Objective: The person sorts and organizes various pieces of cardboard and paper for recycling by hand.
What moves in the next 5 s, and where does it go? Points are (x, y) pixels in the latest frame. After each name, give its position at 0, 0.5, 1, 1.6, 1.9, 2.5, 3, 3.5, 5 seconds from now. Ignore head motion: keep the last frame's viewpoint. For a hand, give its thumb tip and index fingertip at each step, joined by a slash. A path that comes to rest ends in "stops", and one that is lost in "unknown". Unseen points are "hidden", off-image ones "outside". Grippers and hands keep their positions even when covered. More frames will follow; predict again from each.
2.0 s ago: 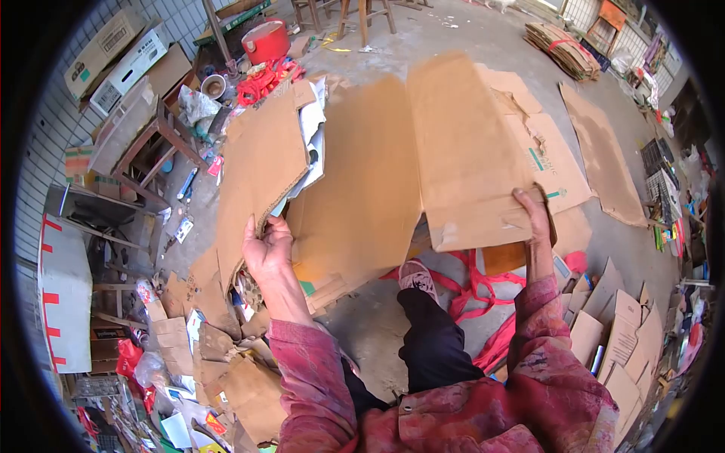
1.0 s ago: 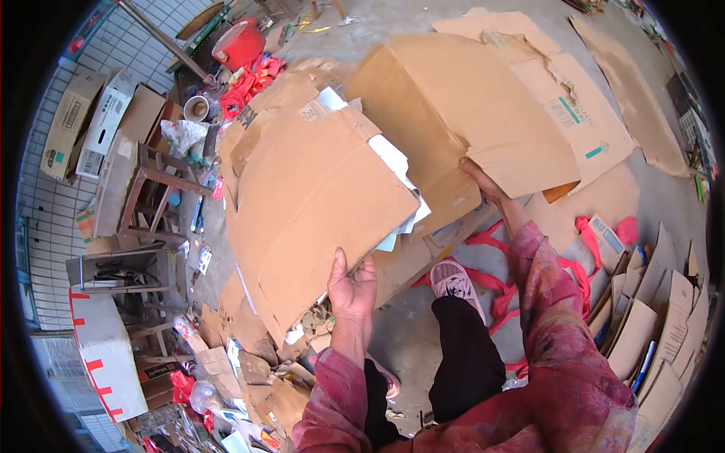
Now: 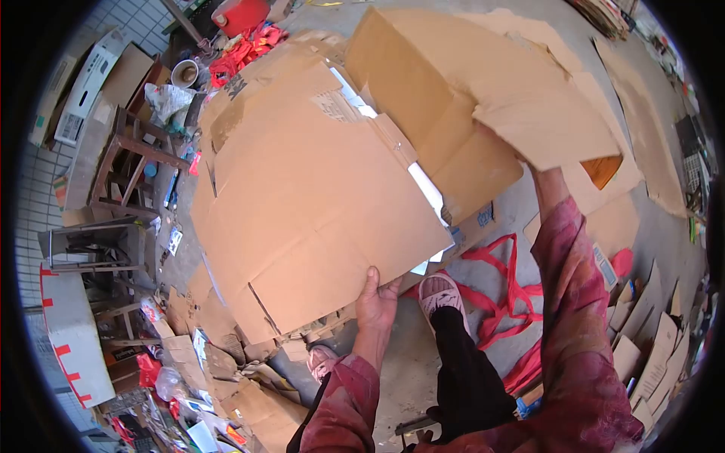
stack of flattened brown cardboard and papers: (319, 204) (271, 215) (236, 227) (284, 346) (302, 334) (339, 318) stops
flattened brown juice carton with black logos: (447, 119) (419, 120) (353, 108) (333, 149) (346, 166) (340, 150) stops
orange-printed cardboard piece: hidden hidden hidden (210, 205) (250, 216) (242, 217) (242, 217) (245, 210) (255, 223)
left hand: (372, 269)/(372, 259) (368, 270)/(370, 261) (368, 271)/(369, 264) (368, 278)/(376, 269) (363, 269)/(376, 265) (352, 259)/(322, 226) (345, 244)/(330, 215) (332, 226)/(330, 221) (291, 203)/(282, 190)
right hand: (498, 115)/(504, 102) (408, 198)/(414, 179) (354, 222)/(362, 200) (282, 266)/(275, 227) (321, 205)/(323, 171) (348, 208)/(341, 192) (349, 210)/(341, 192) (348, 210)/(345, 186) (350, 212)/(348, 187)

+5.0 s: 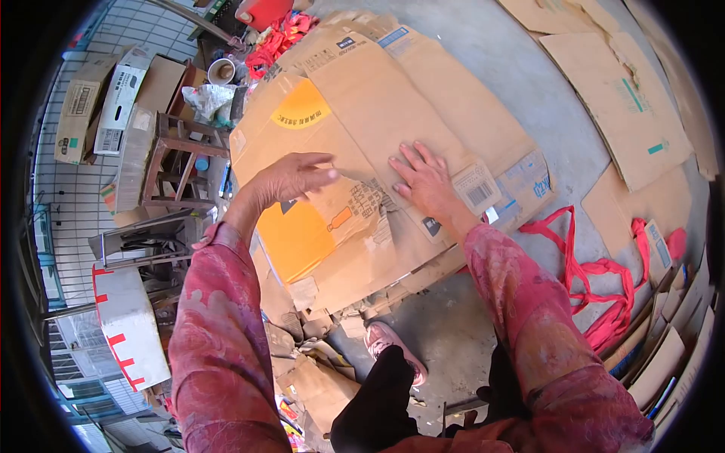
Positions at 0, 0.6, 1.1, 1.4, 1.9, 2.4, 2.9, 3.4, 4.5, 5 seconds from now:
stack of flattened brown cardboard and papers: (379, 297) (379, 297) (379, 297) (379, 297) (379, 297) (379, 297) (379, 297) (379, 297) (379, 297) (296, 243)
orange-printed cardboard piece: (306, 204) (303, 191) (312, 184) (328, 182) (324, 186) (313, 184) (312, 188) (297, 202) (283, 436) (269, 387)
left hand: (335, 181)/(328, 169) (326, 179)/(315, 168) (318, 133)/(309, 124) (328, 82)/(316, 76) (332, 90)/(312, 84) (326, 106)/(311, 88) (318, 112)/(313, 106) (306, 138)/(304, 138) (248, 388)/(236, 369) (306, 309)/(328, 311)
right hand: (400, 186)/(396, 161) (395, 175)/(392, 154) (362, 146)/(359, 119) (365, 146)/(364, 122) (359, 125)/(359, 106) (358, 121)/(359, 101) (349, 120)/(349, 92) (347, 119)/(350, 94) (386, 137)/(389, 108) (400, 158)/(409, 128)

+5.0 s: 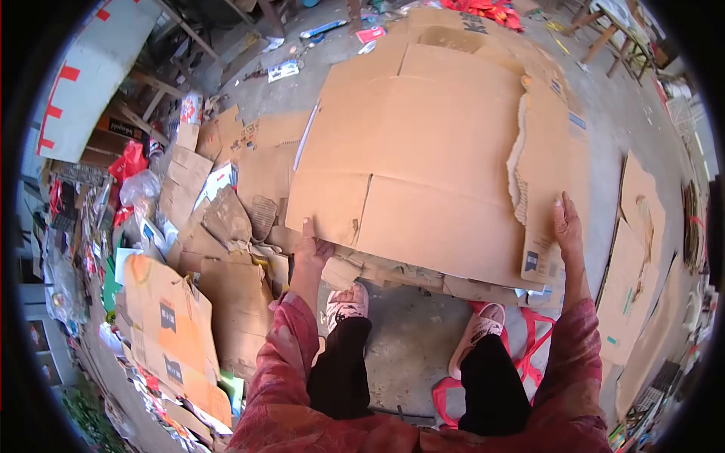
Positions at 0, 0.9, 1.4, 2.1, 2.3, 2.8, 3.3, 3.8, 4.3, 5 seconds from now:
stack of flattened brown cardboard and papers: (419, 164) (434, 162) (443, 155) (476, 109) (487, 87) (492, 80) (475, 75) (467, 78) (487, 106) (487, 106)
flattened brown juice carton with black logos: (542, 170) (550, 171) (546, 170) (578, 137) (578, 118) (566, 87) (557, 80) (554, 89) (563, 120) (563, 120)
left hand: (310, 219)/(318, 236) (294, 210)/(292, 202) (300, 216)/(301, 204) (313, 158)/(318, 144) (344, 117)/(350, 109) (390, 102)/(393, 98) (402, 102)/(402, 102) (409, 64)/(395, 53) (478, 63)/(460, 46) (475, 67)/(461, 46)
right hand: (552, 207)/(563, 194) (562, 206)/(578, 207) (550, 214)/(576, 200) (593, 176)/(621, 158) (596, 142)/(622, 127) (582, 112)/(602, 103) (536, 88)/(556, 85) (515, 80)/(535, 76) (513, 82)/(535, 75) (512, 86)/(534, 81)

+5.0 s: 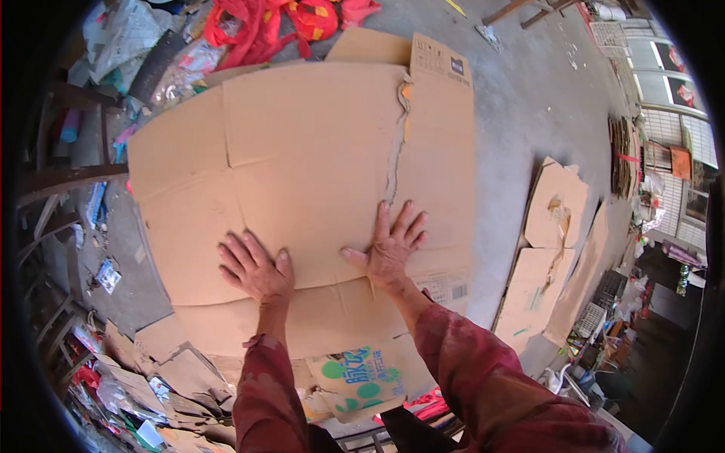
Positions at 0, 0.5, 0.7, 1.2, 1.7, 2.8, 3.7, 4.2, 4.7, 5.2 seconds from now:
flattened brown juice carton with black logos: (436, 176) (436, 176) (436, 176) (436, 176) (436, 176) (436, 176) (436, 176) (436, 176) (436, 176) (423, 145)
left hand: (280, 249)/(243, 232) (284, 246)/(248, 229) (286, 248)/(250, 230) (285, 252)/(250, 234) (295, 248)/(258, 235) (342, 237)/(296, 244) (337, 238)/(290, 246) (337, 238)/(290, 245) (357, 335)/(339, 356) (346, 354)/(360, 342)

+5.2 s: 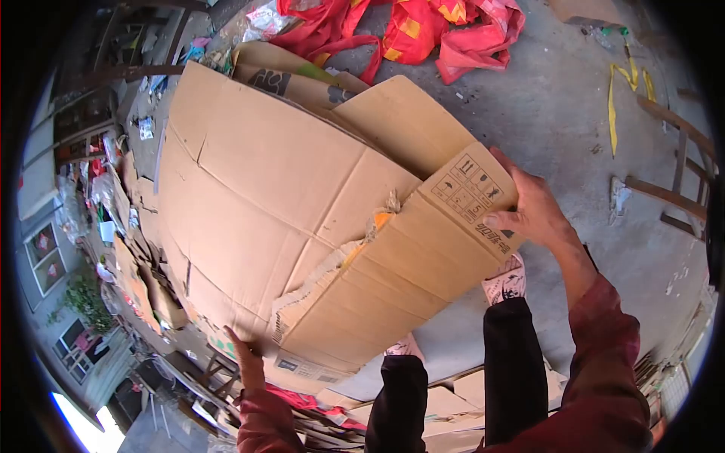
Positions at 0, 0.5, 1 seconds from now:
right hand: (486, 218)/(496, 151) (471, 171)/(473, 127) (456, 189)/(450, 147)

